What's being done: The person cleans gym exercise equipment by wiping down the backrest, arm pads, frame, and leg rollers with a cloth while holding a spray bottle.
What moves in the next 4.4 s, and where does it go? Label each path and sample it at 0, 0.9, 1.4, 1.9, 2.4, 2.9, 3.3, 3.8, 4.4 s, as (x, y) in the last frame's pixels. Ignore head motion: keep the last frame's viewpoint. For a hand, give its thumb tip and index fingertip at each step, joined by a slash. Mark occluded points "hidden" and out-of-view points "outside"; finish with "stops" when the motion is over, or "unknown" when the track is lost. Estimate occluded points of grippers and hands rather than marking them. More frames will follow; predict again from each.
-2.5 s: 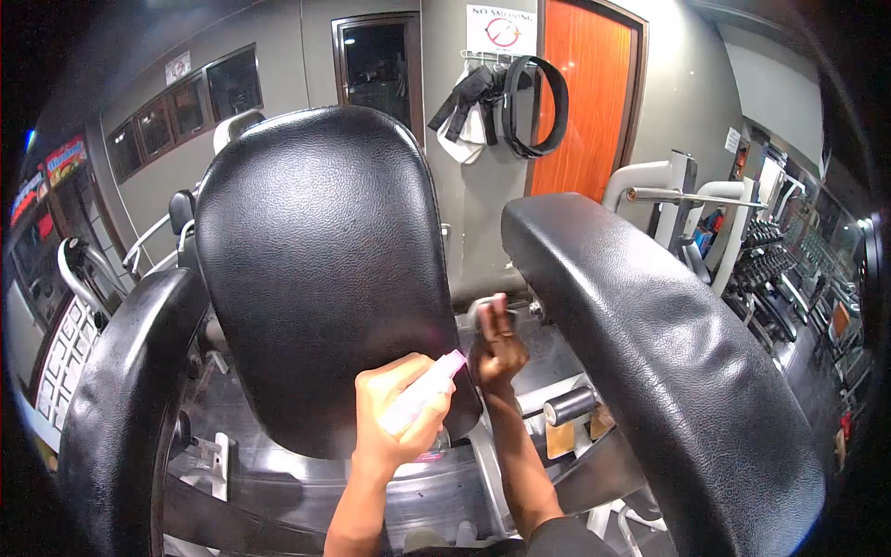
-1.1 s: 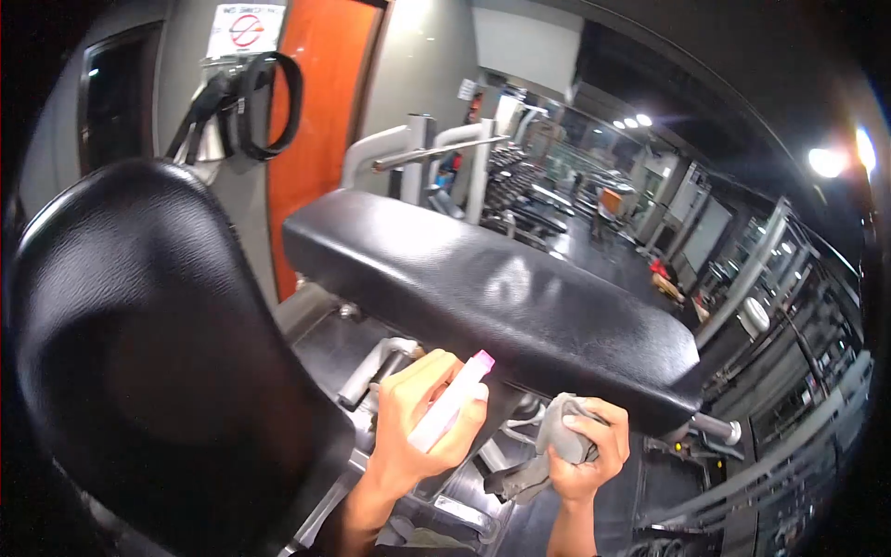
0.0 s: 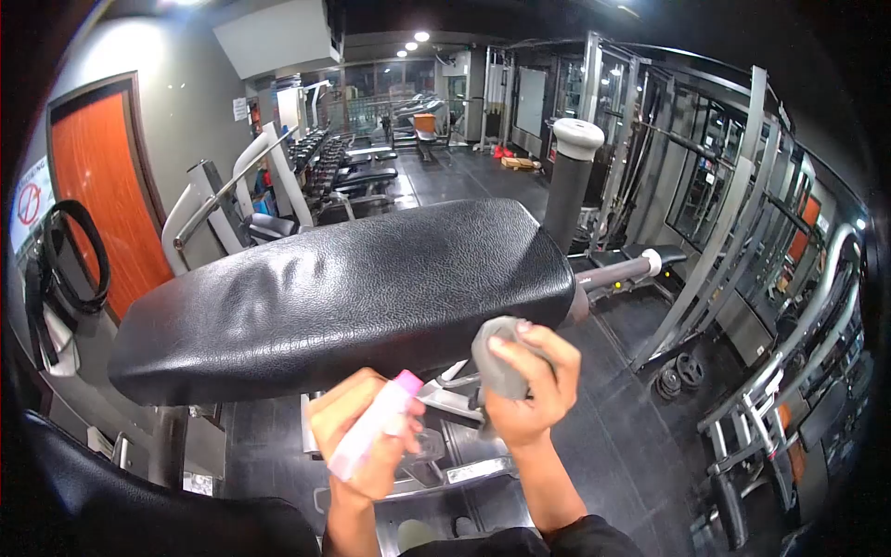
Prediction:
spray bottle with pink nozzle: (381, 429) (354, 428) (347, 432) (326, 454) (265, 488) (259, 494) (256, 494) (253, 495) (244, 485)
gray cleaning cloth: (498, 359) (477, 367) (435, 377) (404, 394) (344, 405) (330, 389) (333, 390) (351, 413) (283, 410)
left hand: (402, 420)/(411, 406) (361, 426)/(381, 409) (345, 428)/(368, 415) (315, 454)/(350, 430) (254, 485)/(284, 463) (241, 493)/(273, 465) (237, 489)/(273, 465) (233, 486)/(271, 465) (229, 468)/(258, 458)
right hand: (498, 371)/(493, 342) (478, 377)/(467, 352) (461, 393)/(434, 359) (427, 407)/(388, 382) (373, 415)/(324, 390) (353, 399)/(305, 372) (364, 401)/(304, 372) (364, 409)/(348, 397) (289, 401)/(285, 395)

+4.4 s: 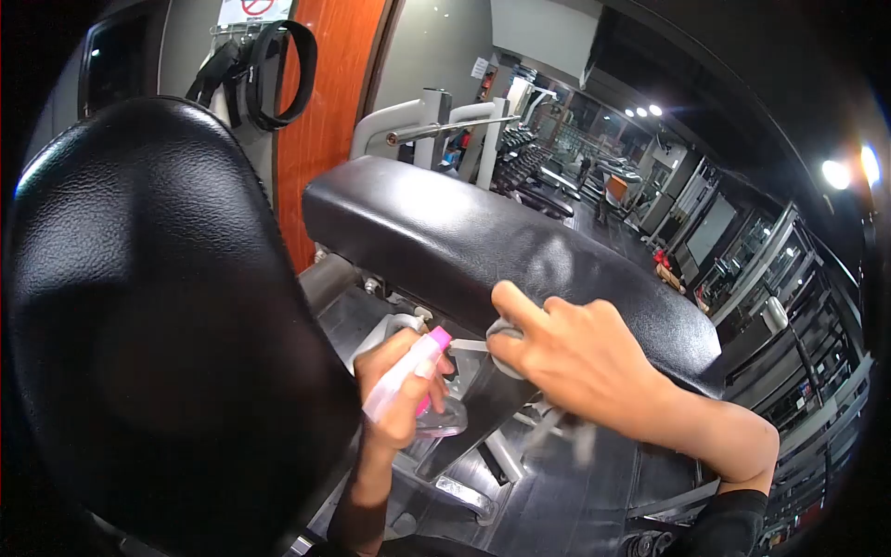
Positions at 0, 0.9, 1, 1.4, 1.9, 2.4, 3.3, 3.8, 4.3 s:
spray bottle with pink nozzle: (414, 387) (394, 435) (388, 437) (397, 441) (440, 408) (414, 474) (411, 465) (414, 435) (471, 426)
gray cleaning cloth: (510, 354) (427, 346) (326, 279) (470, 354) (510, 419) (427, 329) (400, 346) (493, 379) (543, 404)
left hand: (428, 367)/(441, 373) (423, 419)/(417, 412) (419, 420)/(414, 413) (429, 426)/(421, 419) (447, 378)/(454, 387) (441, 465)/(429, 452) (441, 456)/(432, 444) (438, 426)/(440, 425) (492, 417)/(494, 419)
right hand: (524, 351)/(522, 344) (342, 255)/(350, 254) (334, 246)/(339, 244) (485, 366)/(486, 356) (515, 416)/(513, 399) (423, 344)/(416, 319) (422, 356)/(418, 318) (483, 391)/(499, 359) (536, 412)/(548, 388)

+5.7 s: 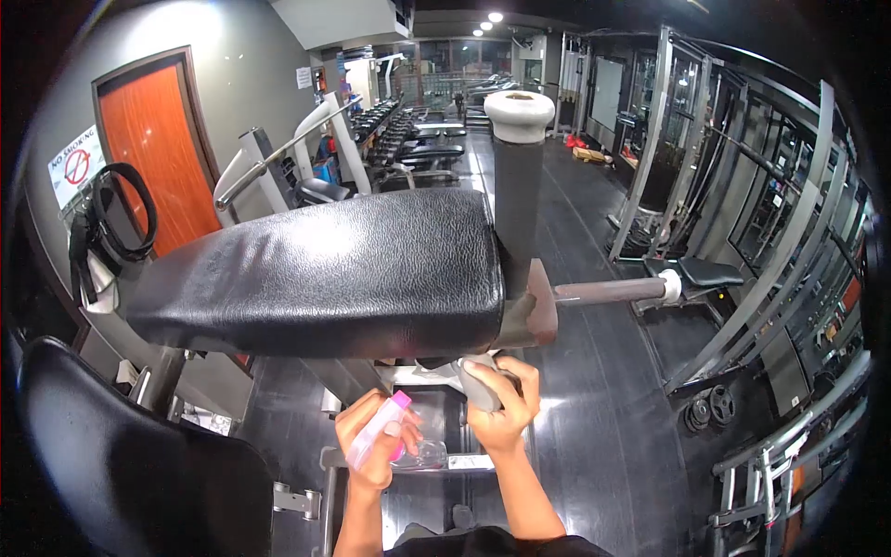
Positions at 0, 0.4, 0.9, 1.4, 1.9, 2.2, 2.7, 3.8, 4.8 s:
spray bottle with pink nozzle: (393, 437) (348, 459) (319, 448) (319, 472) (321, 474) (329, 472) (332, 480) (339, 500) (341, 504)
gray cleaning cloth: (479, 383) (448, 414) (376, 406) (344, 385) (323, 369) (349, 417) (376, 420) (384, 460) (399, 449)
left hand: (397, 424)/(409, 421) (344, 447)/(358, 438) (310, 431)/(323, 430) (316, 457)/(328, 458) (318, 459)/(329, 462) (324, 455)/(338, 460) (327, 463)/(339, 466) (330, 480)/(343, 483) (332, 485)/(345, 487)
right hand: (476, 393)/(472, 369) (439, 418)/(442, 389) (383, 408)/(369, 397) (370, 392)/(335, 382) (347, 379)/(309, 365) (373, 415)/(341, 410) (395, 424)/(368, 418) (388, 441)/(394, 440) (412, 441)/(409, 441)

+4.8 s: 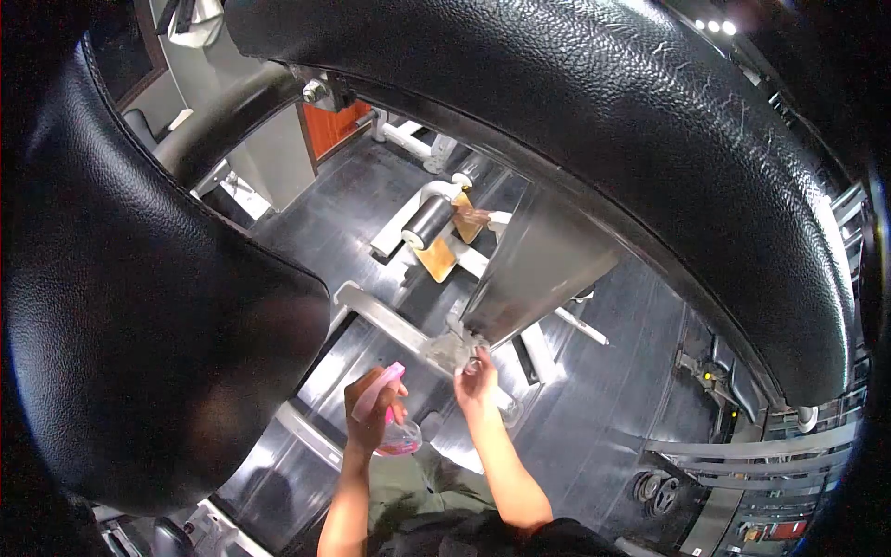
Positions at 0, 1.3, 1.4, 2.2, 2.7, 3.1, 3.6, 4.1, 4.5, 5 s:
spray bottle with pink nozzle: (387, 409) (400, 405) (400, 400) (717, 520) (828, 414) (849, 315) (856, 271) (864, 281) (859, 282) (704, 212)
gray cleaning cloth: (457, 351) (458, 361) (448, 349) (759, 470) hidden (827, 395) (831, 378) (802, 349) (823, 397) (830, 376)
left hand: (393, 381)/(402, 387) (420, 392)/(417, 400) (421, 390)/(421, 395) (846, 407)/(778, 390) unknown
right hand: (475, 351)/(471, 349) (469, 357)/(466, 355) (471, 352)/(470, 349) (764, 453)/(828, 395) unknown

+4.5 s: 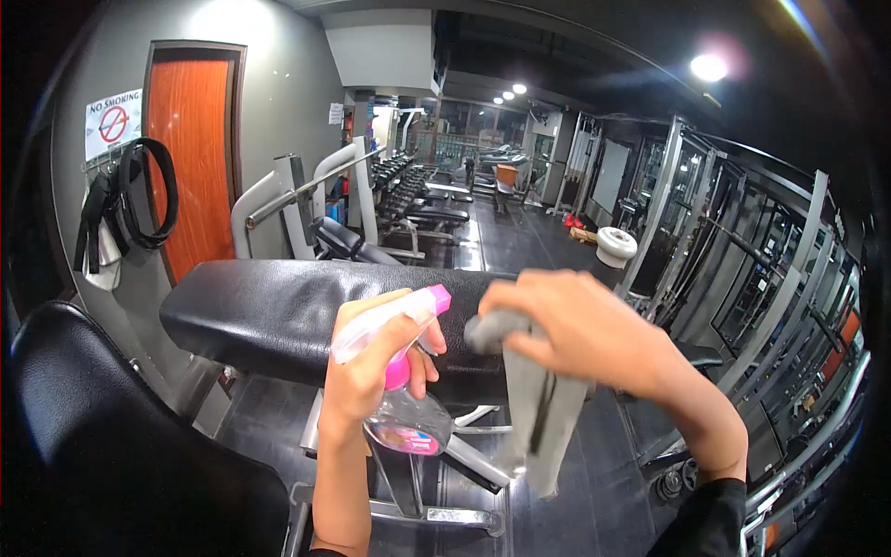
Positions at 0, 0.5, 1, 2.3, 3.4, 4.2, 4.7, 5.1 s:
spray bottle with pink nozzle: (398, 376) (322, 404) (288, 400) (241, 382) (215, 378) (212, 372) (205, 367) (205, 369)
gray cleaning cloth: (532, 390) (498, 387) (462, 382) (384, 349) (301, 335) (285, 307) (272, 307) (244, 302)
left hand: (419, 317)/(439, 332) (330, 340)/(350, 360) (279, 342)/(305, 359) (222, 346)/(252, 353) (196, 343)/(218, 349) stops
right hand: (513, 339)/(498, 315) (469, 349)/(450, 327) (390, 336)/(372, 317) (322, 311)/(304, 291) (245, 318)/(224, 315) (219, 272)/(209, 266) (207, 267)/(198, 263) (187, 310)/(170, 318)

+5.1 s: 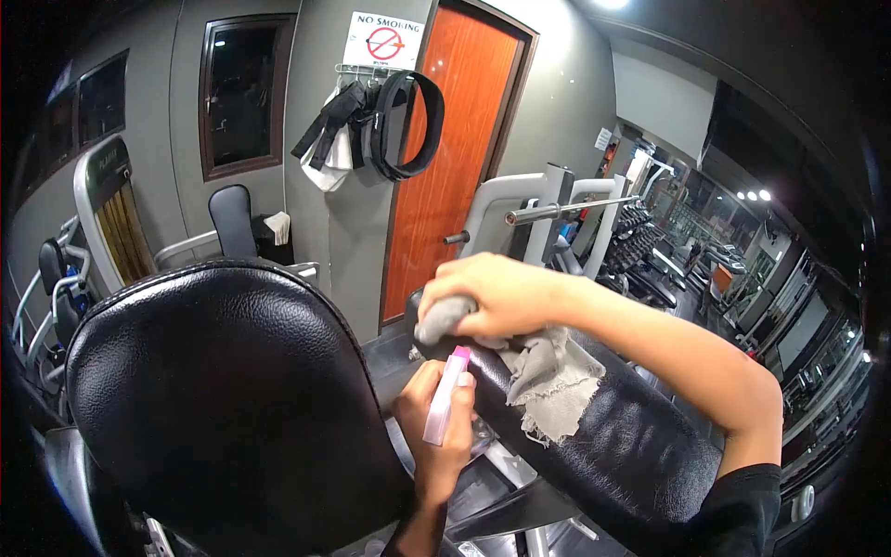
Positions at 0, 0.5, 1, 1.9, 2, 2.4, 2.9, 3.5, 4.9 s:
spray bottle with pink nozzle: (447, 400) (455, 412) (480, 453) outside outside outside outside outside outside
gray cleaning cloth: (536, 365) (544, 375) (561, 487) outside outside outside outside outside outside
left hand: (460, 378)/(464, 381) (469, 385)/(466, 395) (489, 424)/(500, 419) outside outside outside outside outside outside
right hand: (459, 327)/(431, 321) (510, 337)/(488, 322) (582, 477)/(558, 452) outside outside outside outside/(699, 555) outside (717, 553)/(717, 542)

